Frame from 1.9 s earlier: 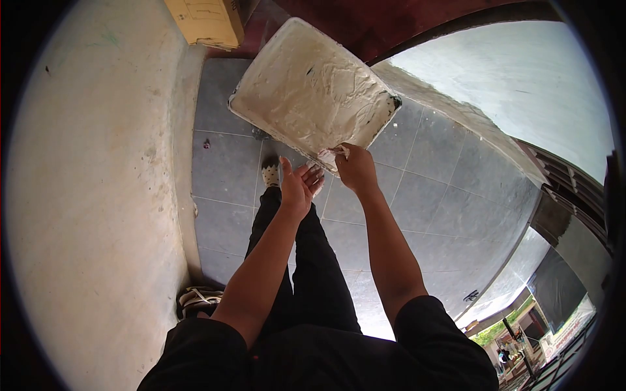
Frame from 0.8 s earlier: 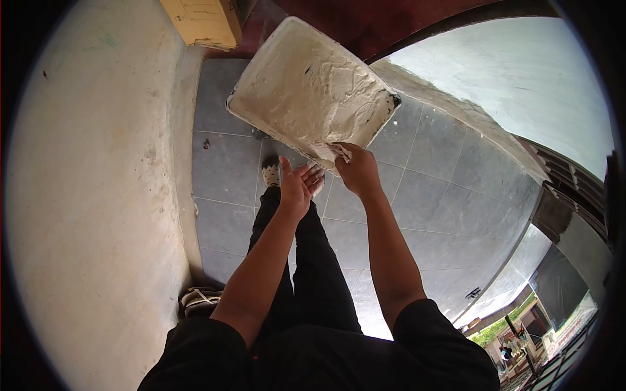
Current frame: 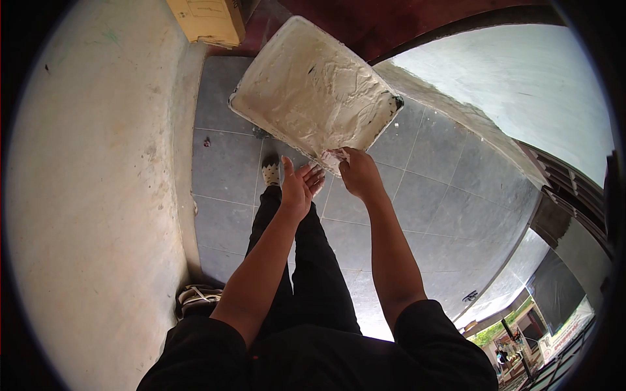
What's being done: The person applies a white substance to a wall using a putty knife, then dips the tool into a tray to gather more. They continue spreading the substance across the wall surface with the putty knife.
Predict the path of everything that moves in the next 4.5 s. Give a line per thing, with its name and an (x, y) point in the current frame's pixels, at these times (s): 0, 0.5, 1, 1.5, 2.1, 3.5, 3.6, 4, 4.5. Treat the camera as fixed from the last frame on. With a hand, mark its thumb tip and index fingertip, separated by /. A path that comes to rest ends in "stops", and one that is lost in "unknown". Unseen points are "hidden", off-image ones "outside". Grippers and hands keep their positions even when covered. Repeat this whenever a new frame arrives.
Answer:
putty knife with red handle: (333, 158) (338, 138) (328, 149) (318, 130) (397, 175) hidden hidden hidden hidden
left hand: (281, 157)/(317, 163) (281, 157)/(317, 163) (282, 155)/(318, 163) (281, 154)/(316, 162) (227, 178)/(276, 184) unknown
right hand: (344, 164)/(343, 152) (347, 142)/(343, 132) (339, 150)/(334, 139) (330, 129)/(324, 122) (406, 193)/(401, 172) unknown

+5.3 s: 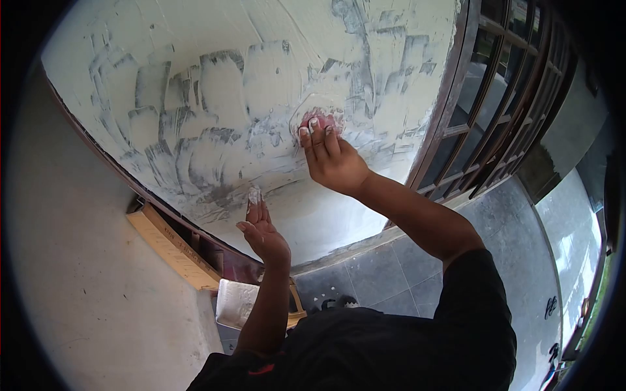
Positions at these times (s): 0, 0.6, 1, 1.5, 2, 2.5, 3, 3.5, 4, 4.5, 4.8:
putty knife with red handle: (318, 119) (319, 112) (337, 86) (339, 86) (331, 110) (345, 136) (331, 165) (322, 162) (313, 134) (333, 114) (338, 142)
left hand: (235, 224)/(251, 195) (235, 230)/(250, 202) (236, 229)/(251, 200) (235, 228)/(250, 198) (235, 229)/(249, 201) (246, 221)/(253, 192) (265, 206)/(252, 179) (266, 210)/(251, 182) (268, 212)/(253, 183) (270, 207)/(257, 180) unknown
right hand: (321, 150)/(310, 134) (321, 143)/(306, 124) (344, 128)/(329, 100) (347, 131)/(329, 106) (346, 151)/(324, 132) (356, 169)/(338, 152) (337, 189)/(319, 180) (324, 190)/(309, 182) (321, 164)/(303, 156) (336, 143)/(319, 132) (344, 175)/(327, 164)

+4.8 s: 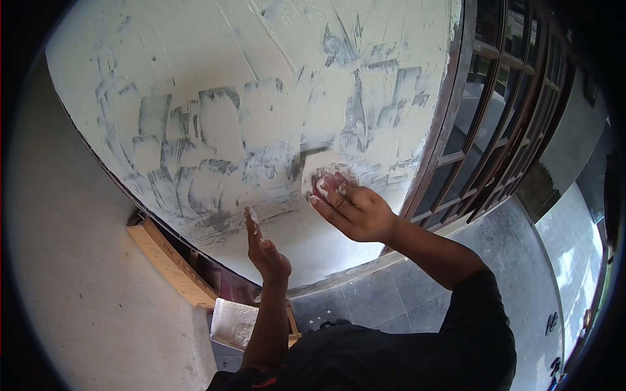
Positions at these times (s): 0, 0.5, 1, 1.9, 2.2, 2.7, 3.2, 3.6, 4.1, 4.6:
putty knife with red handle: (328, 178) (343, 190) (350, 184) (391, 83) (343, 190) (353, 182) (366, 165) (422, 110) (416, 165) (363, 209)
right hand: (333, 210)/(316, 200) (346, 216)/(333, 206) (353, 210)/(341, 201) (396, 118)/(386, 89) (348, 216)/(338, 201) (357, 208)/(347, 191) (368, 190)/(360, 171) (416, 142)/(416, 120) (417, 188)/(421, 168) (363, 229)/(365, 211)

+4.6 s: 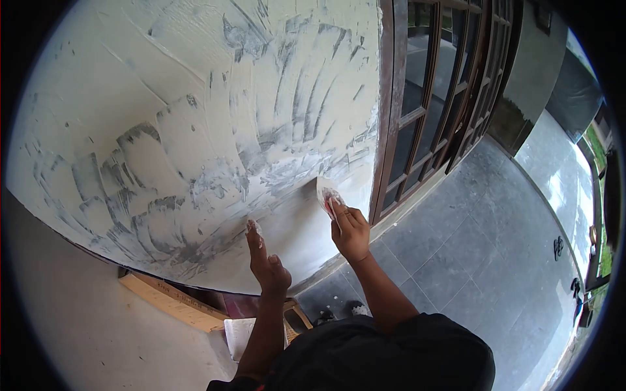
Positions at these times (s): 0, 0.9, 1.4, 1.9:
putty knife with red handle: (330, 197) (365, 121) (371, 131) (359, 212)
left hand: (269, 255)/(255, 224) (265, 258)/(255, 226) (289, 246)/(272, 214) (304, 244)/(283, 219)
right hand: (336, 217)/(333, 199) (362, 146)/(365, 125) (371, 155)/(375, 136) (369, 223)/(362, 211)

